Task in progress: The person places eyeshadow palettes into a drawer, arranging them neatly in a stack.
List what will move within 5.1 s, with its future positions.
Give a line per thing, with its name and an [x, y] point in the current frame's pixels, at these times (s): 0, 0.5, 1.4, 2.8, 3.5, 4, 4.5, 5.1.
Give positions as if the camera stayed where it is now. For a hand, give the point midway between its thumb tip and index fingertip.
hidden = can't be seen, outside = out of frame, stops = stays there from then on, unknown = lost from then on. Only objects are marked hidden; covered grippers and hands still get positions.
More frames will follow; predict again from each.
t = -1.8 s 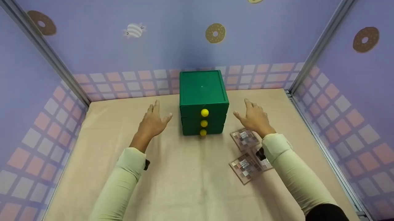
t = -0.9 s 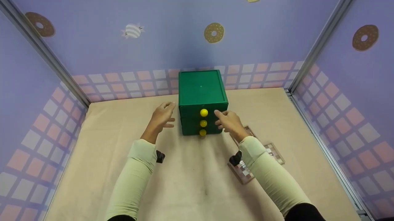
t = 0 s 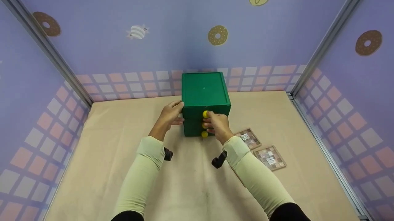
green top drawer with yellow knob: [206, 111] [206, 112] [208, 122] [211, 142] stops
right hand: [205, 112] [205, 113] [208, 123] [213, 145] [238, 163] [242, 170] [243, 171] [243, 168]

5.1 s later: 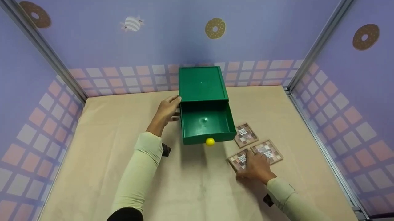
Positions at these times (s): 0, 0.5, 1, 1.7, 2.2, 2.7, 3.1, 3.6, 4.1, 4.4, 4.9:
square eyeshadow palette: [243, 163] [251, 136] [243, 108] [212, 115] [209, 118] [212, 123] stops
right hand: [240, 162] [250, 136] [241, 112] [212, 119] [208, 120] [207, 114] [218, 102] [238, 102] [240, 114] [240, 121] [238, 131]

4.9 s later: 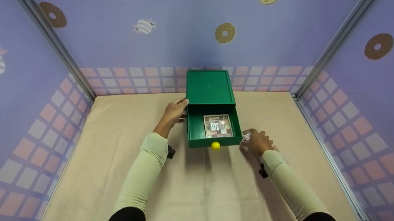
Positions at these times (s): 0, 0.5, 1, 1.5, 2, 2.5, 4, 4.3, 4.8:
square eyeshadow palette: [250, 141] [250, 140] [250, 136] [251, 120] [251, 103] [235, 104] [220, 122] [219, 126] [219, 126]
right hand: [244, 136] [243, 141] [243, 136] [247, 119] [247, 105] [233, 108] [219, 123] [221, 115] [235, 111]

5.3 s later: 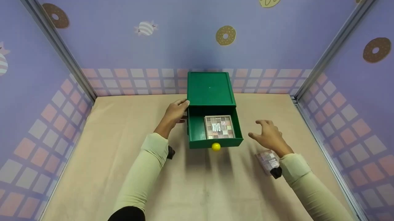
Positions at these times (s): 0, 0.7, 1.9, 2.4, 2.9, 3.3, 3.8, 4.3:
square eyeshadow palette: [271, 161] [271, 161] [270, 161] [270, 155] [265, 139] [260, 127] [247, 113] [230, 117]
right hand: [250, 125] [260, 147] [267, 162] [267, 155] [263, 140] [259, 128] [248, 117] [232, 119]

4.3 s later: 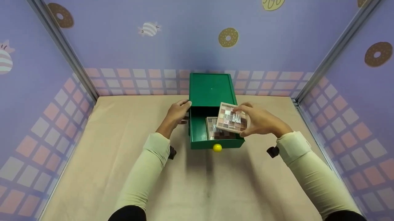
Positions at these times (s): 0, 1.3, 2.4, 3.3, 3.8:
green top drawer with yellow knob: [217, 144] [217, 144] [217, 144] [217, 143] [216, 135]
square eyeshadow palette: [233, 118] [222, 127] stops
right hand: [234, 121] [228, 116] [227, 149] [216, 146] [215, 138]

